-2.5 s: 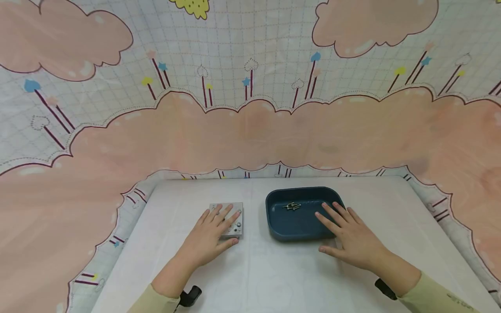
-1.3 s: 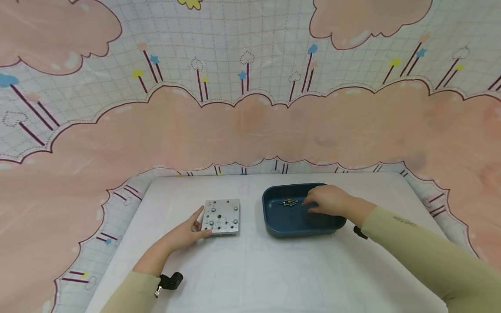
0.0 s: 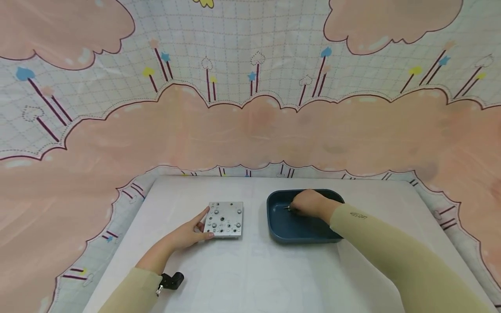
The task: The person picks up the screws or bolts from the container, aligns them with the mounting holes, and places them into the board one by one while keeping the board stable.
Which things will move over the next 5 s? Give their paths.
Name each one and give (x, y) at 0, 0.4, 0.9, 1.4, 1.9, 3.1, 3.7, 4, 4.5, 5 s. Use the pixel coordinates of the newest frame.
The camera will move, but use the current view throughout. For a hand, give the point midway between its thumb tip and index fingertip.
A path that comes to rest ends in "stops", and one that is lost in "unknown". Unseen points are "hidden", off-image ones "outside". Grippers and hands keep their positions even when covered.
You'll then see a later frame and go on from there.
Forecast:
small silver screw: (292, 209) (292, 208) (291, 206) (287, 203) (263, 199) (217, 202) stops
right hand: (290, 211) (290, 212) (289, 209) (281, 203) (258, 198) (212, 200) (212, 203) (212, 201) (235, 192) (282, 201)

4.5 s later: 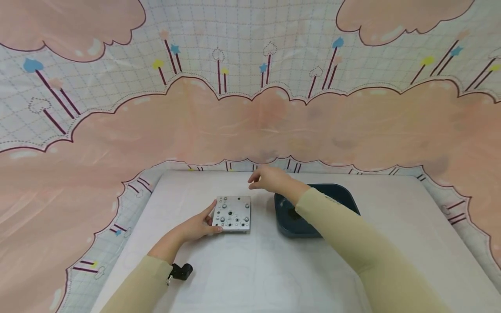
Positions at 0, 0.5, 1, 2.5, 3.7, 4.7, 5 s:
small silver screw: hidden hidden (299, 201) (295, 203) (254, 193) (237, 198) (238, 198)
right hand: (244, 187) (290, 195) (296, 204) (290, 205) (249, 193) (232, 197) (232, 199)

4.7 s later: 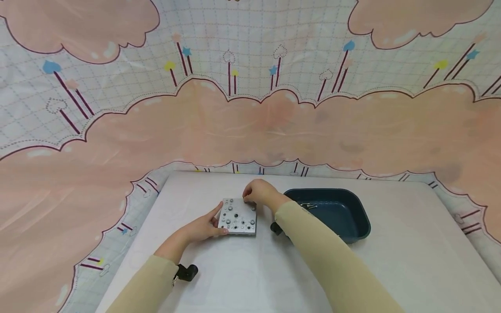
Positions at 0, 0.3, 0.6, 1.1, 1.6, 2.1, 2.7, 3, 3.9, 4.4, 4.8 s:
right hand: (239, 199) (239, 201) (239, 200) (250, 192) (297, 195) (313, 207) (312, 209) (311, 210) (312, 211) (310, 209) (307, 210)

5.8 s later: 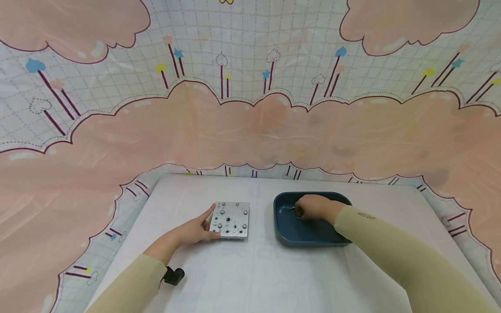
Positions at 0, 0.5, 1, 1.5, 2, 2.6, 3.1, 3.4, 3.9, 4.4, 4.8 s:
thin silver screw: (299, 217) (297, 216) (297, 216) (294, 210) (283, 202) (243, 200) (221, 204) stops
right hand: (294, 218) (293, 217) (292, 217) (288, 210) (277, 202) (238, 198) (215, 202) (212, 203) (213, 201) (213, 206) (215, 199)

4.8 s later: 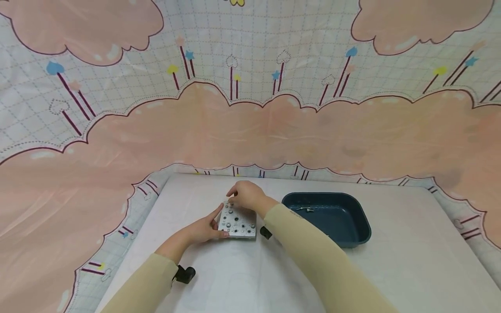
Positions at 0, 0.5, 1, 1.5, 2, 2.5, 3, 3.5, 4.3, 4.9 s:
thick silver bolt: (309, 210) (309, 210) (309, 210) (311, 209) (308, 208) (306, 211) (305, 212) (303, 209) (279, 200) (246, 210)
right hand: (223, 199) (247, 193) (298, 203) (305, 210) (304, 211) (302, 215) (301, 216) (297, 210) (273, 202) (240, 209)

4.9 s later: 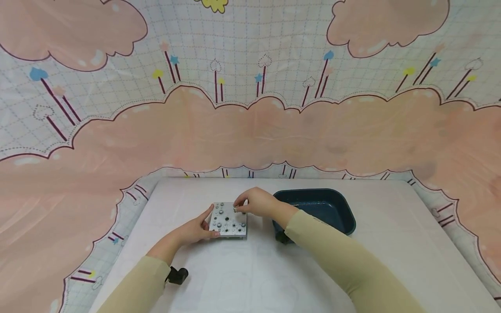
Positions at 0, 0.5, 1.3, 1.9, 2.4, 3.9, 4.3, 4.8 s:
thick silver bolt: (236, 210) (227, 215) stops
right hand: (230, 209) (221, 214) (221, 217) (243, 197) (283, 198) (289, 210) (283, 215) (281, 215)

